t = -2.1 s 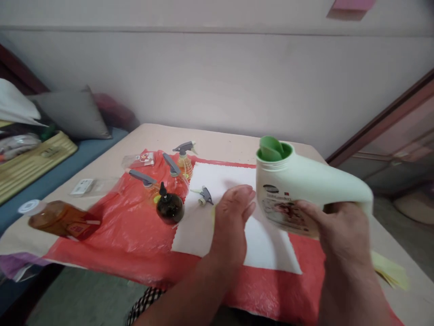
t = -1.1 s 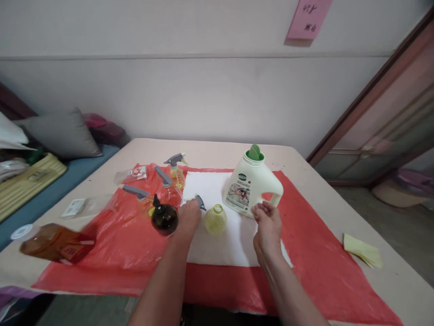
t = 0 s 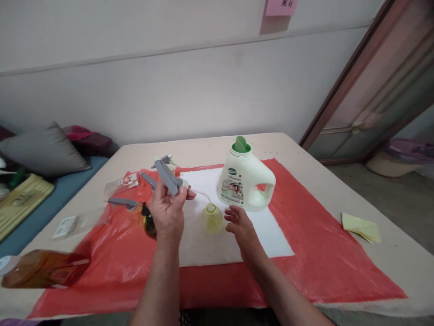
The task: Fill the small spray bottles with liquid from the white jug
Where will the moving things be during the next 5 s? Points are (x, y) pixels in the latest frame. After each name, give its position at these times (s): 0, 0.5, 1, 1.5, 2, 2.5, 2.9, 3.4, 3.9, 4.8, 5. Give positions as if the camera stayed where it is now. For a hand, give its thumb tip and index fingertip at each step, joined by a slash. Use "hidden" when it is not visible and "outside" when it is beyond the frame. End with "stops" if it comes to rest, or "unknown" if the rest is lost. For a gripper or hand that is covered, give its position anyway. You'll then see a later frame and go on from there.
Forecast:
clear yellow spray bottle: (212, 218) (212, 217) (214, 212) (218, 209) (219, 209) (219, 209) (217, 215) (217, 219) (214, 210) stops
grey trigger spray head with tube: (168, 177) (181, 179) (171, 177) (192, 177) (195, 177) (197, 177) (197, 175) (198, 174) (184, 172) (181, 173) (180, 173)
left hand: (185, 185)/(178, 184) (197, 186)/(191, 186) (185, 183)/(184, 178) (197, 186)/(195, 180) (200, 187)/(201, 181) (201, 187)/(202, 183) (200, 185)/(201, 184) (199, 183)/(202, 183) (187, 181)/(190, 182) (187, 181)/(187, 180) (185, 181)/(186, 180)
right hand: (227, 226)/(228, 207) (207, 233)/(215, 206) (210, 230)/(222, 200) (215, 227)/(228, 202) (215, 226)/(229, 201) (214, 225)/(228, 202) (214, 227)/(221, 206) (236, 204)/(212, 210) (232, 210)/(215, 206) (232, 209)/(217, 206) (228, 211)/(217, 204)

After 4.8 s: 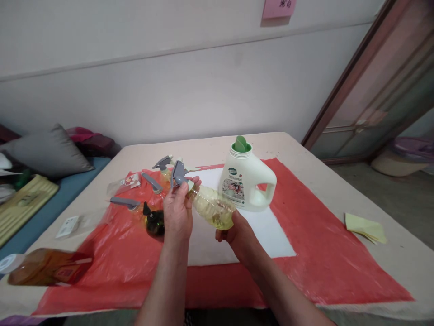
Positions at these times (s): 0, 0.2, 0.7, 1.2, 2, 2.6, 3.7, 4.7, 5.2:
clear yellow spray bottle: (214, 207) (213, 207) (212, 208) (213, 210) (210, 212) (224, 206) (226, 206) (225, 206) (222, 204)
grey trigger spray head with tube: (179, 172) (179, 172) (174, 178) (175, 179) (175, 181) (199, 167) (206, 165) stops
left hand: (187, 181)/(188, 180) (185, 181)/(187, 180) (184, 180)/(194, 181) (188, 182)/(196, 185) (190, 182)/(197, 185) unknown
right hand: (232, 208)/(217, 206) (228, 211)/(217, 204) (218, 226)/(222, 200) (225, 218)/(217, 206) (227, 211)/(212, 210) (240, 201)/(216, 213) (240, 202)/(216, 217) (239, 203)/(215, 218) (237, 200)/(219, 202)

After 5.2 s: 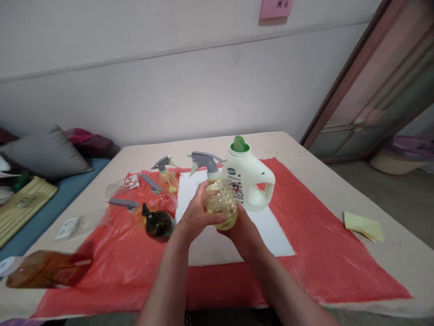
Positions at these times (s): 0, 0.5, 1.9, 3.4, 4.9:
clear yellow spray bottle: (220, 204) (233, 208) (262, 156) stops
grey trigger spray head with tube: (205, 163) (244, 177) (263, 144) stops
dark green pump bottle: (159, 224) (159, 224) (159, 224) (214, 221) (212, 216)
left hand: (229, 218)/(217, 182) (237, 230)/(233, 188) (224, 206)/(223, 191) (182, 194)/(177, 175) (194, 185)/(204, 184)
right hand: (236, 200)/(218, 202) (230, 217)/(235, 195) unknown

